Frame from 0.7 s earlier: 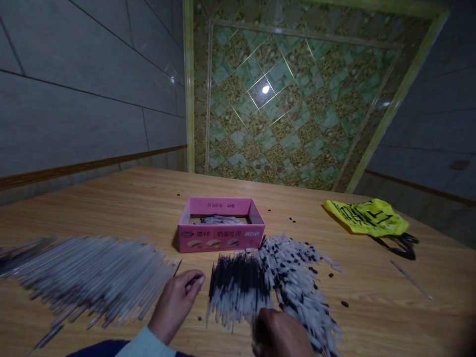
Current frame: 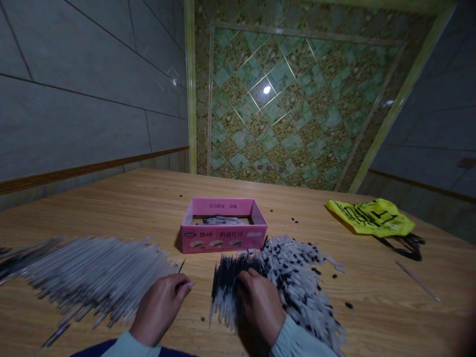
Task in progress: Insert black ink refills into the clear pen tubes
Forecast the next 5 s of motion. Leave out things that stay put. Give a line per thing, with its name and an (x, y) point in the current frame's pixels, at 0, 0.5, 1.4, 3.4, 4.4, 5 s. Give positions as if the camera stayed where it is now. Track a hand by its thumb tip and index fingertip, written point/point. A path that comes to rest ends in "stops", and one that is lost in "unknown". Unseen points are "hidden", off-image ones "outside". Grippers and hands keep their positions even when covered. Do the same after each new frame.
clear pen tube: hidden hidden (188, 278) (199, 283) (208, 287) (209, 290)
left hand: (191, 282)/(193, 289) (167, 287)/(161, 287) (190, 281)/(192, 278) (192, 285)/(206, 278) (204, 293)/(214, 286) (205, 295)/(217, 287)
right hand: (248, 292)/(240, 288) (235, 304)/(233, 298) (244, 297)/(240, 292) (270, 346)/(269, 345) (260, 331)/(260, 343) (256, 344)/(251, 340)

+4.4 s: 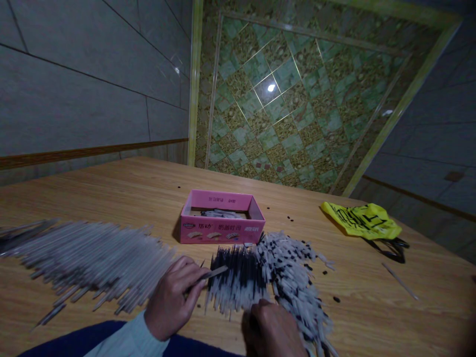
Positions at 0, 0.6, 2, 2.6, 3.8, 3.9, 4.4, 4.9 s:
clear pen tube: (207, 276) (207, 278) (207, 279) (213, 284) (214, 290) stops
small clear pen tip: hidden hidden (242, 266) (244, 273) (235, 284) (235, 284) (237, 289) (237, 288)
left hand: (203, 281)/(212, 275) (203, 283)/(215, 277) (205, 285)/(216, 276) (209, 293)/(221, 285) (210, 295)/(223, 290) (210, 295)/(223, 290) (211, 295)/(221, 295) (210, 294)/(219, 294)
right hand: (253, 319)/(253, 330) (249, 331)/(245, 327) (246, 271)/(240, 268) (247, 279)/(243, 275) (240, 288)/(236, 287) (240, 288)/(236, 288) (241, 285)/(237, 297) (241, 286)/(240, 303)

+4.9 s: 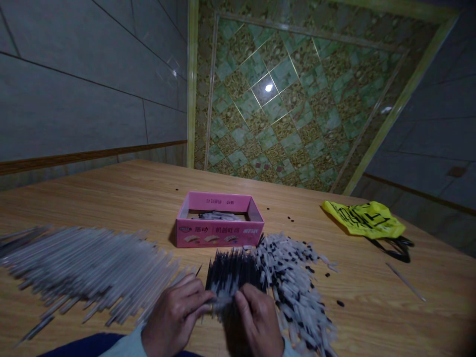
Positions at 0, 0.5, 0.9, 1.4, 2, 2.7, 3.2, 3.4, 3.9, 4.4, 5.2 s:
clear pen tube: (211, 299) (211, 298) (211, 300) (193, 272) (199, 282) (200, 285) (200, 288) (200, 290) (199, 293) (220, 247) hidden
translucent pen cap: hidden hidden hidden hidden (228, 302) (228, 306) (229, 304) (228, 305) (227, 306) (239, 259) hidden
clear pen tube: hidden hidden hidden hidden hidden hidden hidden hidden hidden (176, 298) (185, 284)
left hand: (206, 302)/(216, 301) (206, 303)/(217, 302) (206, 302)/(217, 300) (195, 278)/(195, 271) (200, 276)/(191, 272) (204, 279)/(194, 276) (207, 285)/(199, 284) (208, 286)/(199, 287) (207, 292)/(197, 293) (176, 261)/(182, 259) (180, 291)/(176, 296)
right hand: (239, 293)/(238, 311) (237, 296)/(238, 307) (236, 298)/(236, 302) (242, 342)/(244, 344) (229, 310)/(229, 307) (227, 309)/(228, 308) (230, 305)/(228, 306) (230, 305)/(228, 310) (227, 306)/(230, 311) (242, 260)/(242, 256) (245, 246)/(239, 242)

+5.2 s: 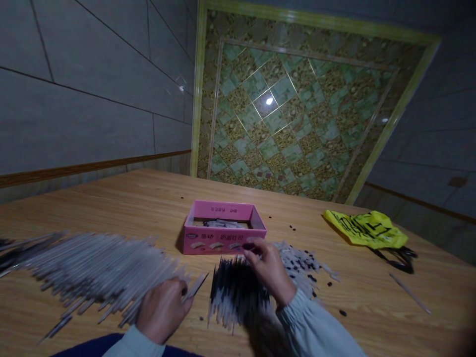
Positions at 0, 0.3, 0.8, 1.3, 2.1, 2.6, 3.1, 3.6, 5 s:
clear pen tube: (193, 289) (193, 291) (195, 275) (185, 277) (180, 274) (199, 282) (199, 281) (200, 281) (205, 281)
black ink refill: (200, 285) (200, 285) (200, 285) (200, 285) (217, 295) (230, 303) (229, 302) hidden hidden
left hand: (187, 296)/(183, 301) (182, 300)/(188, 295) (200, 280)/(197, 277) (188, 269)/(186, 267) (177, 269)/(179, 264) (195, 282)/(197, 275) (195, 283)/(196, 275) (195, 282)/(196, 276) (202, 288)/(202, 278)
right hand: (249, 252)/(243, 248) (261, 314)/(245, 309) (251, 312)/(248, 318) (217, 311)/(216, 311) (184, 344)/(182, 340) (253, 318)/(252, 317) (251, 321)/(249, 323) unknown

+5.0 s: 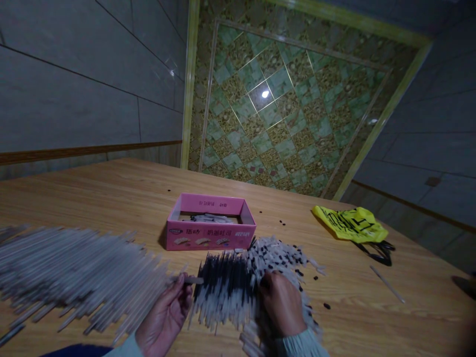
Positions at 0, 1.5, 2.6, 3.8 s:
clear pen tube: (187, 280) (190, 284) (192, 288) (193, 291)
small clear pen tip: hidden (217, 290) (218, 296) (220, 300)
left hand: (184, 287)/(184, 276) (195, 284)/(192, 283) (198, 286)/(192, 287) (199, 287)/(193, 288)
right hand: (270, 288)/(265, 290) (224, 299)/(223, 290) (224, 302)/(221, 300) (224, 297)/(226, 318)

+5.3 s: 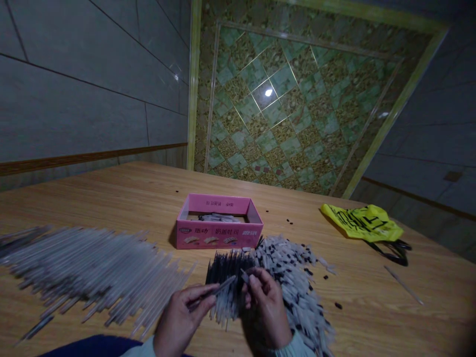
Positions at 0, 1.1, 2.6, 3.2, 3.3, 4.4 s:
translucent pen cap: (245, 277) (237, 293) hidden hidden hidden hidden
clear pen tube: (183, 281) (183, 281) (183, 281) (183, 280) (183, 279) (193, 259)
left hand: (216, 296)/(219, 287) (217, 303)/(220, 303) (169, 293)/(174, 285) (171, 293)/(171, 295) (171, 292)/(171, 295) (194, 275)/(192, 266)
right hand: (251, 275)/(247, 273) (241, 291)/(235, 292) (240, 241)/(238, 237) (258, 286)/(263, 276) (256, 286)/(261, 277) (276, 295)/(270, 295)

